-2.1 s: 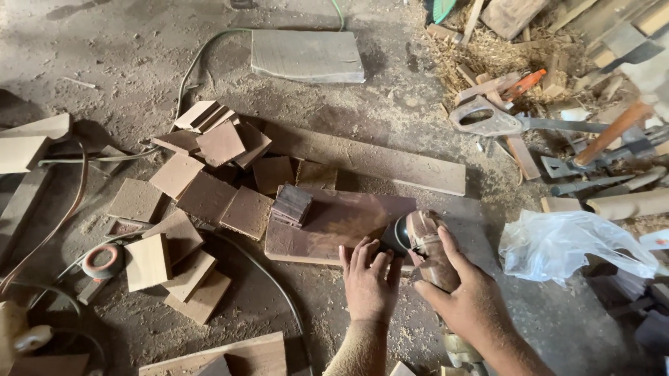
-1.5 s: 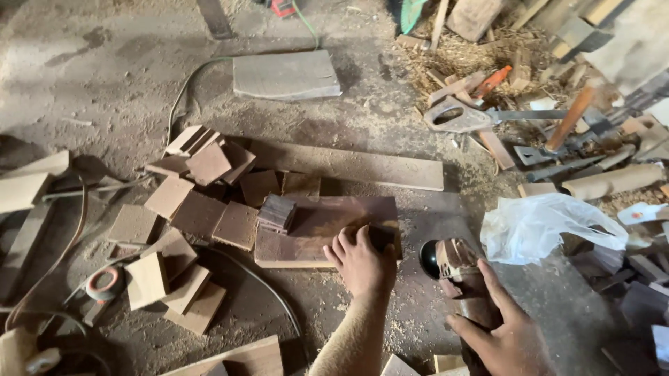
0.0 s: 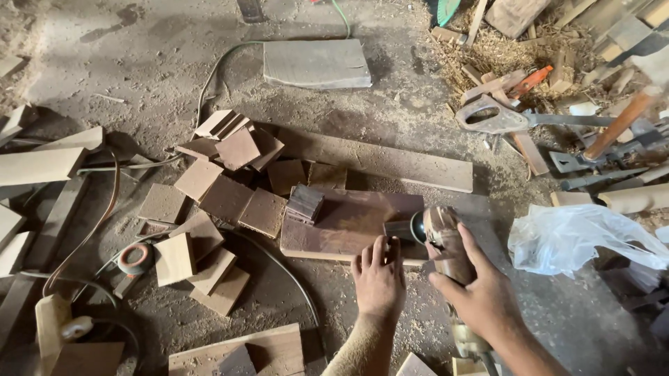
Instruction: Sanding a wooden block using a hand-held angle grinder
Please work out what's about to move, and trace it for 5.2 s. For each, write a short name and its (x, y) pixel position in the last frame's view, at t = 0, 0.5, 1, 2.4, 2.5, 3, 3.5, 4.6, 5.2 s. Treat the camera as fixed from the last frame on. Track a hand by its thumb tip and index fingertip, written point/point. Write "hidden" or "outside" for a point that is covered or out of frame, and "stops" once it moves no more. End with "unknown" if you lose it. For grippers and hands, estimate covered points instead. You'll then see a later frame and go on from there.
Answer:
angle grinder: (450, 256) (438, 254) (428, 249) (444, 251) (455, 253) (484, 292) (471, 282) (436, 254) (422, 249)
small dark wooden block: (397, 233) (397, 239) (393, 238) (401, 235) (404, 234) (408, 240) (407, 242) (404, 238) (401, 236)
left hand: (399, 260)/(395, 239) (402, 247)/(387, 240) (404, 250)/(392, 249) (404, 249)/(394, 251) (405, 249)/(392, 254) (414, 245)/(400, 234) (417, 253)/(410, 238) (401, 284)/(402, 248) (403, 290)/(400, 247)
right hand: (435, 281)/(465, 226) (424, 277)/(451, 222) (416, 274)/(438, 220) (429, 273)/(459, 221) (440, 277)/(475, 222) (465, 317)/(510, 261) (451, 304)/(491, 251) (420, 276)/(451, 225) (411, 272)/(434, 220)

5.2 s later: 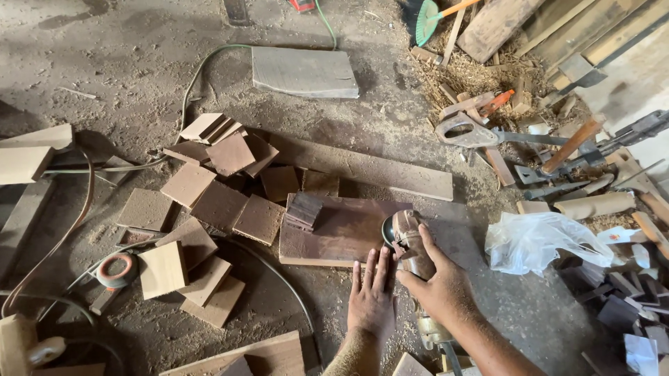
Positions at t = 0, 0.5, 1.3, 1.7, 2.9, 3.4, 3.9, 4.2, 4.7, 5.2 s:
angle grinder: (415, 255) (431, 261) (444, 265) (525, 306) hidden hidden (586, 302) (514, 277) (428, 247) (423, 253)
small dark wooden block: (304, 208) (304, 208) (304, 208) (304, 208) (313, 198) (345, 206) (389, 243) (391, 240) (386, 243) (386, 245)
left hand: (391, 295)/(392, 253) (392, 294)/(393, 254) (385, 292)/(393, 254) (401, 259)/(398, 237) (326, 203)/(305, 190) (348, 204)/(348, 192) (387, 246)/(387, 236) (394, 244)/(385, 242) stops
right hand: (405, 277)/(425, 227) (415, 283)/(446, 234) (428, 283)/(462, 235) (524, 350)/(538, 308) unknown

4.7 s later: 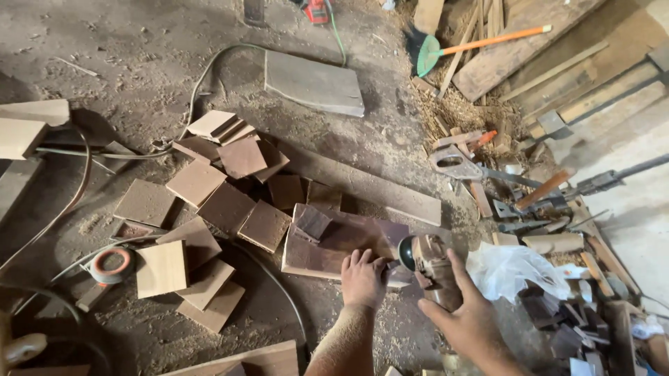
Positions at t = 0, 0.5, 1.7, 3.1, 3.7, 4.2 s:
angle grinder: (439, 280) (432, 284) (435, 278) (439, 279) (434, 278) (462, 284)
right hand: (424, 308)/(453, 250) (419, 312)/(444, 256) (419, 300)/(449, 249) (424, 305)/(452, 255) (421, 302)/(448, 252) (445, 305)/(477, 259)

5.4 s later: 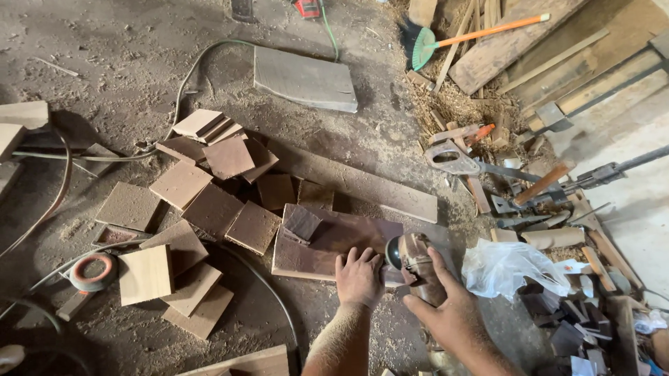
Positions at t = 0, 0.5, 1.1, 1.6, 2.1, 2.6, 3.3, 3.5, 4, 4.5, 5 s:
angle grinder: (422, 276) (422, 277) (448, 271) (459, 281) (442, 277) (428, 272) (439, 271) (428, 275) (468, 284) (451, 281) (445, 276)
small dark wooden block: (384, 266) (383, 267) (393, 259) (381, 256) (391, 257) (385, 258) (391, 256) (385, 259) (390, 252) (388, 258) (393, 256)
right hand: (408, 302)/(435, 249) (410, 303)/(436, 248) (429, 292)/(461, 243) (442, 303)/(472, 252) (426, 298)/(457, 249) (414, 298)/(438, 248) (422, 293)/(452, 245) (413, 299)/(441, 246) (446, 301)/(482, 254) (431, 303)/(469, 253) (428, 300)/(463, 248)

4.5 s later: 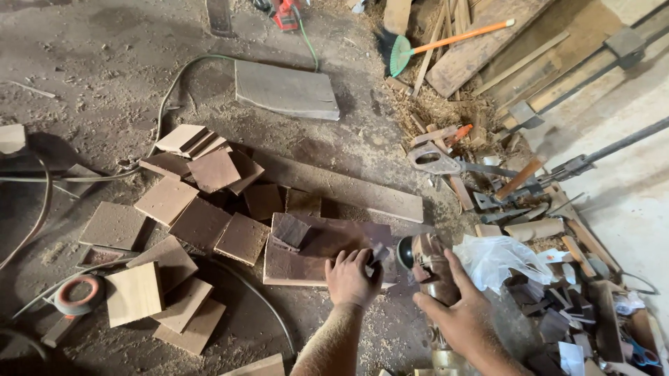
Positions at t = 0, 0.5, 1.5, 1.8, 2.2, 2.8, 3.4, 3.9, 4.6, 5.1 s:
angle grinder: (437, 278) (431, 273) (431, 270) (451, 276) (433, 282) (426, 293) (409, 271) (399, 263) (389, 262) (391, 262)
small dark wooden block: (376, 259) (381, 257) (381, 254) (377, 259) (370, 252) (375, 250) (368, 258) (365, 251) stops
left hand: (379, 264)/(370, 259) (377, 264)/(369, 255) (376, 262)/(368, 260) (373, 263)/(366, 257) (362, 247)/(356, 246) (370, 256)/(363, 243) (369, 254)/(341, 245) (367, 254)/(339, 241) (358, 259)/(336, 236) (358, 258)/(336, 234)
right hand: (419, 300)/(453, 249) (416, 297)/(447, 245) (414, 290)/(444, 242) (429, 292)/(461, 244) (414, 289)/(451, 247) (409, 300)/(449, 268) (393, 283)/(426, 244) (381, 277)/(414, 238) (373, 277)/(404, 234) (376, 277)/(405, 233)

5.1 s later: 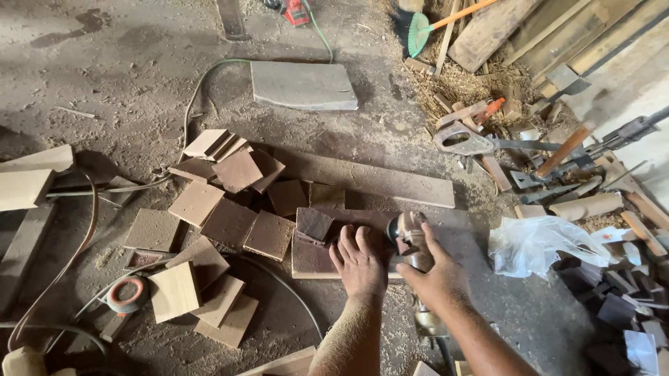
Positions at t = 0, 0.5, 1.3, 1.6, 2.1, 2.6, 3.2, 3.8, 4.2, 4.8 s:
angle grinder: (416, 254) (426, 254) (467, 281) (460, 278) (443, 265) (435, 263) (421, 263) (416, 257) (420, 260) (454, 264)
small dark wooden block: (386, 243) (390, 242) (397, 245) (399, 243) (403, 246) (400, 247) (394, 252) (394, 252) (396, 251) (402, 247)
left hand: (384, 252)/(360, 230) (391, 250)/(359, 230) (399, 258)/(375, 235) (405, 252)/(390, 238) (414, 288)/(402, 259) (410, 294)/(402, 258) (406, 298)/(397, 263) (405, 301)/(399, 266) (407, 298)/(400, 264) (407, 293)/(399, 258)
right hand: (400, 270)/(429, 224) (408, 269)/(442, 225) (448, 293)/(488, 254) (440, 292)/(480, 252) (426, 279)/(462, 241) (417, 277)/(451, 237) (405, 279)/(436, 234) (401, 273)/(430, 228) (402, 274)/(434, 232) (432, 272)/(471, 237)

